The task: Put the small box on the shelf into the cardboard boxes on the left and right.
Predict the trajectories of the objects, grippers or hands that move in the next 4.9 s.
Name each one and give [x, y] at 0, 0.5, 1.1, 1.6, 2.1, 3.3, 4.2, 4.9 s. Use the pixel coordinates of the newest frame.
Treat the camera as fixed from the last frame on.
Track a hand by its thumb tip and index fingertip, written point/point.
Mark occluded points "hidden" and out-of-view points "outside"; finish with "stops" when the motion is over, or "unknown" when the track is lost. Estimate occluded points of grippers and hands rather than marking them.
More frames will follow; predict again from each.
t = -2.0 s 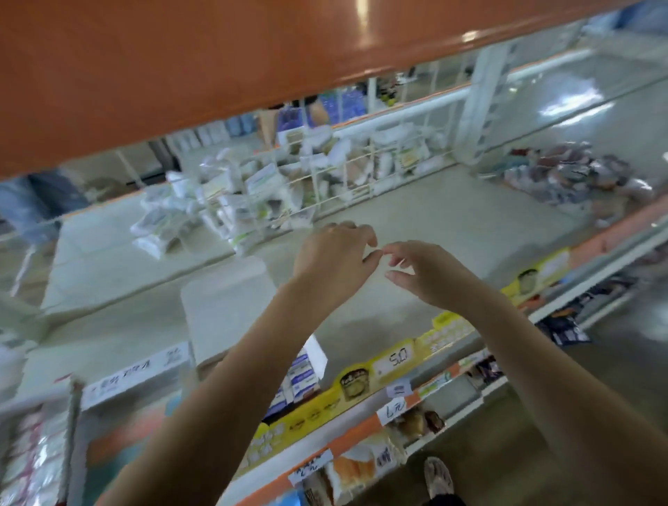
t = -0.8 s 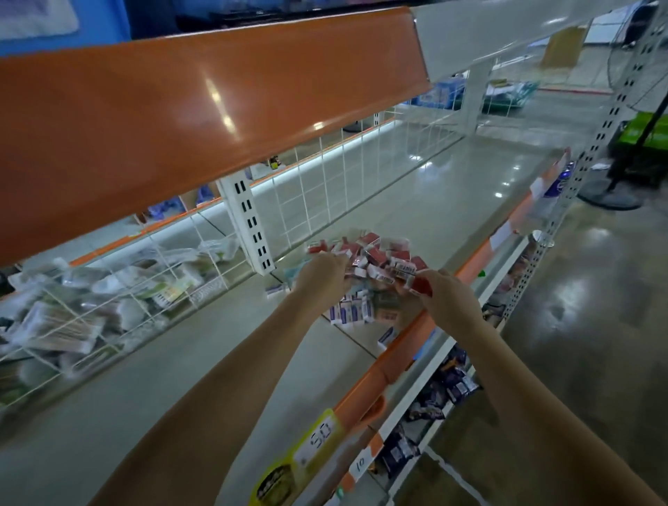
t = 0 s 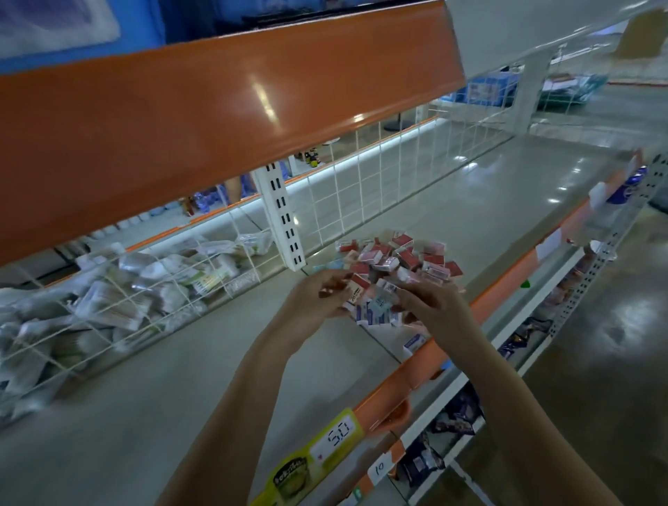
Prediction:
red and white eraser: [356, 289] [200, 391] outside hidden outside outside outside outside
red and white eraser: [389, 289] [243, 377] outside outside outside outside outside outside
left hand: [350, 291]/[355, 273] [193, 408]/[199, 376] outside unknown
right hand: [399, 292]/[388, 294] [251, 363]/[239, 369] outside outside outside outside outside outside

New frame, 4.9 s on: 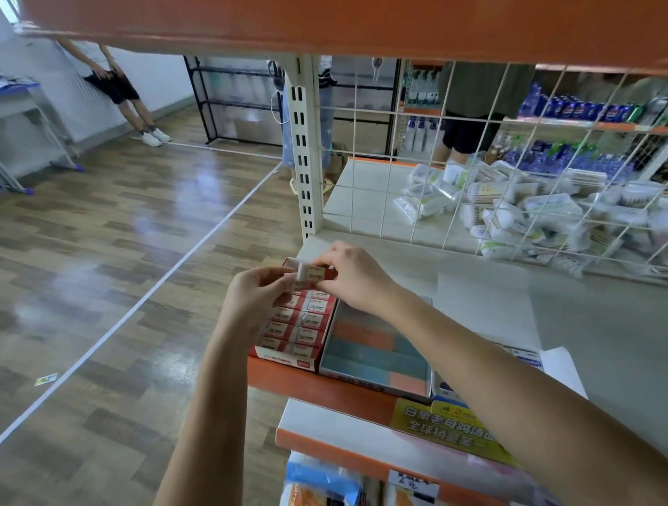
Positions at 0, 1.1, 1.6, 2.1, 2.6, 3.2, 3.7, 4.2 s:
red and white eraser: [296, 284] [297, 290] [299, 289] [314, 286] [326, 279] hidden hidden hidden
left hand: [295, 276]/[297, 272] [288, 283]/[291, 274] [289, 283]/[292, 274] [305, 277]/[304, 267] [319, 266]/[316, 265] [425, 252]/[416, 240] outside outside
right hand: [314, 277]/[309, 267] [328, 273]/[318, 260] [332, 272]/[328, 270] [337, 259]/[330, 253] [342, 264]/[339, 264] [433, 265]/[426, 242] outside outside

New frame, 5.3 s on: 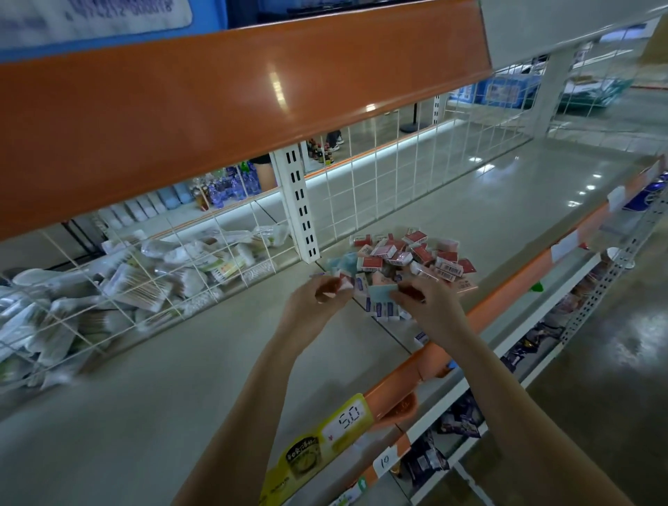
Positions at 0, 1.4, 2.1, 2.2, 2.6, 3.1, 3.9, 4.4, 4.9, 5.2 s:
red and white eraser: [342, 285] outside outside outside outside outside outside outside outside outside
light blue eraser: [383, 293] outside outside outside outside outside outside outside stops
left hand: [351, 287]/[346, 284] outside outside outside outside outside outside outside outside outside
right hand: [390, 291]/[390, 287] outside outside outside outside outside outside outside outside outside

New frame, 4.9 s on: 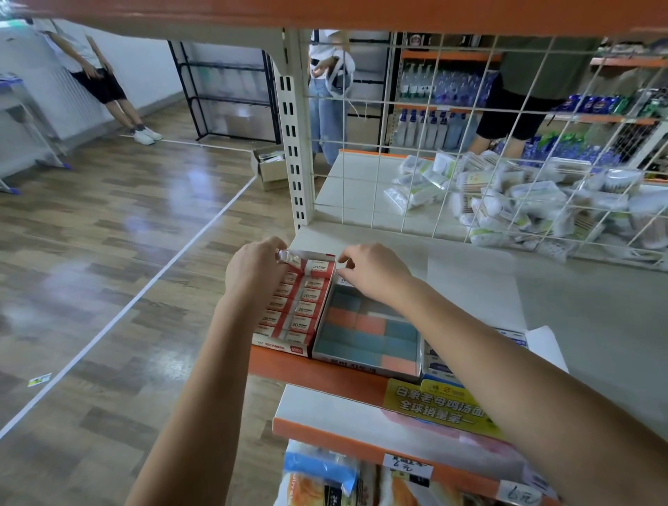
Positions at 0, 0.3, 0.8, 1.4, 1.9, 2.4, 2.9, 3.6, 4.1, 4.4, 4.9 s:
dark blue and white eraser: hidden hidden hidden hidden hidden hidden hidden outside outside outside [521, 326]
dark blue and white eraser: hidden hidden hidden hidden hidden hidden outside outside outside outside [586, 330]
left hand: [283, 260]/[283, 243] [282, 260]/[286, 253] [286, 256]/[287, 254] [515, 262]/[511, 238] outside outside outside outside outside outside [519, 332]/[525, 312]
right hand: [338, 266]/[338, 260] [330, 261]/[335, 252] [330, 263]/[333, 257] [515, 255]/[511, 234] outside outside outside outside outside outside [579, 336]/[566, 314]

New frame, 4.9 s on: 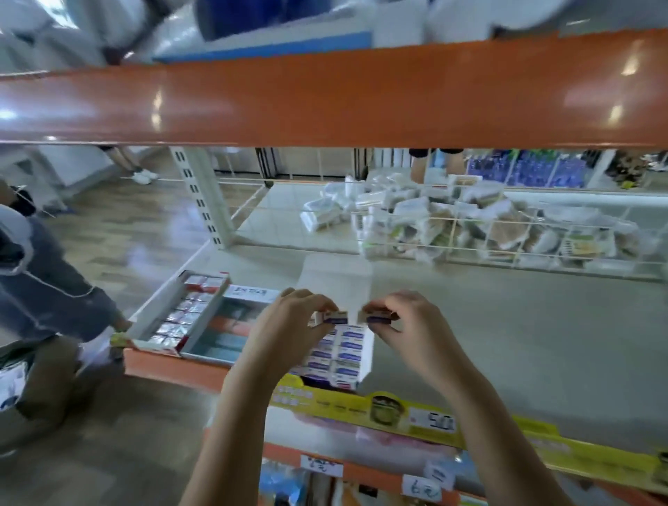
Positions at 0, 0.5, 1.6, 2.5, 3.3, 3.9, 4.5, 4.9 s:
dark blue and white eraser: [333, 318] [271, 326] [314, 341] hidden hidden hidden hidden hidden
dark blue and white eraser: [377, 318] [303, 345] hidden hidden hidden hidden hidden hidden
left hand: [331, 323]/[338, 307] [271, 329]/[276, 315] [320, 343]/[328, 327] [335, 331]/[340, 312] outside outside outside outside
right hand: [370, 323]/[363, 306] [296, 347]/[291, 334] [357, 326]/[361, 308] [367, 328]/[371, 314] outside outside outside outside

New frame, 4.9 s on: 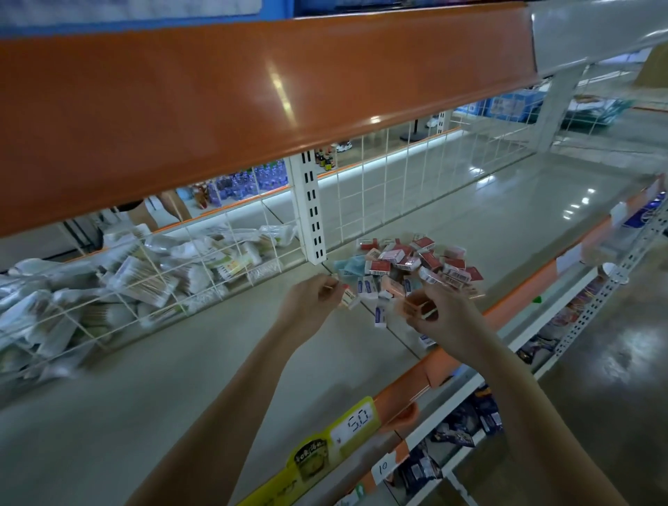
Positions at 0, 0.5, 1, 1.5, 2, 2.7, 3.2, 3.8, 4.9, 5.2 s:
red and white eraser: [347, 297] [291, 349] [110, 425] outside outside outside outside outside outside outside
pink eraser: [405, 308] [325, 346] [161, 408] outside outside outside outside outside outside outside
left hand: [342, 284]/[341, 292] [289, 340]/[293, 340] [121, 434]/[124, 414] outside outside outside outside outside outside outside
right hand: [401, 313]/[405, 301] [325, 355]/[323, 331] [161, 423]/[159, 397] outside outside outside outside outside outside outside

